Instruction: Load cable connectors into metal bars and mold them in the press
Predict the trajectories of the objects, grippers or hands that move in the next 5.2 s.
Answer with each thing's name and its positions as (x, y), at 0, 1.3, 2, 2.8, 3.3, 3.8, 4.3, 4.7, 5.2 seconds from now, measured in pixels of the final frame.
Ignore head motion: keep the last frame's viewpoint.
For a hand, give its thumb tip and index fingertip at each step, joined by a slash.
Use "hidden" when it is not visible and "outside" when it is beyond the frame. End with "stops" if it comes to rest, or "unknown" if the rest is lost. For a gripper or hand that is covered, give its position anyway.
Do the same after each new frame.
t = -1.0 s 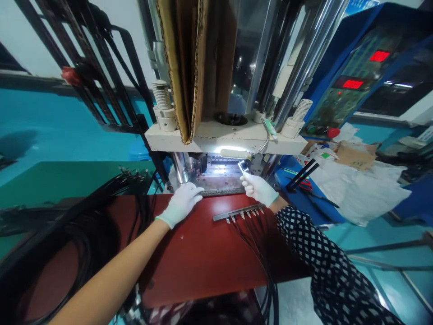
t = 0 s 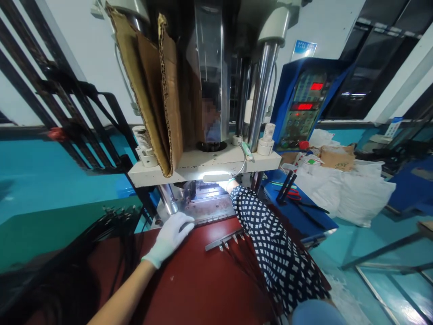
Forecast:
metal bar loaded with black cables: (225, 239) (243, 229) (234, 232) (231, 233) (231, 232) (230, 232) (232, 233) (237, 232) (238, 231)
left hand: (193, 226)/(193, 225) (235, 239)/(232, 234) (217, 246)/(219, 240) (216, 244)/(219, 241) (217, 244)/(220, 240) (217, 244)/(221, 242) (219, 246)/(220, 241) stops
right hand: (205, 184)/(206, 180) (358, 260)/(344, 257) (241, 246)/(241, 251) (238, 245)/(243, 255) (233, 242)/(238, 253) (232, 242)/(237, 251) (252, 236)/(250, 233) (263, 238)/(260, 236) (262, 239)/(259, 237)

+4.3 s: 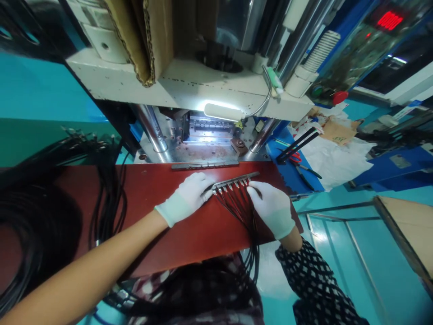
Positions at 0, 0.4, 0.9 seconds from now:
right hand: (250, 187)/(247, 184) (259, 191)/(256, 189) (257, 191)/(254, 189)

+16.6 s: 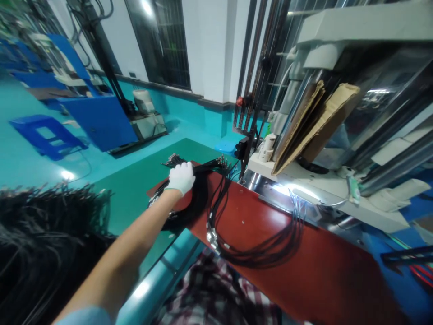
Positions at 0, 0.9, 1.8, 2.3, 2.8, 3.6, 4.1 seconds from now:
bunch of black cables with metal connectors: (189, 172) hidden (290, 265) (304, 262) (305, 275) (307, 283) (308, 278)

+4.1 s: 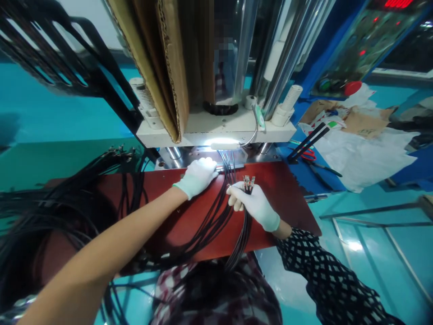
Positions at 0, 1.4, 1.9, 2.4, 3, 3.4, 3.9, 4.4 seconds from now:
slotted metal bar: (220, 169) (192, 191) (194, 191) (178, 196) (176, 196) (179, 194) (177, 194) (176, 193)
bunch of black cables with metal connectors: (246, 217) (232, 233) (232, 236) (232, 230) stops
left hand: (215, 173)/(210, 171) (210, 177)/(208, 192) (211, 179)/(206, 192) (207, 182)/(207, 200) (207, 183)/(206, 199) (210, 183)/(206, 194) (207, 181)/(205, 196) (205, 181)/(205, 196)
right hand: (230, 187)/(228, 195) (201, 211)/(202, 221) (200, 213)/(200, 221) (211, 210)/(213, 205) (209, 210)/(213, 222) (205, 210)/(209, 213) (213, 195)/(213, 199) (207, 197)/(208, 200)

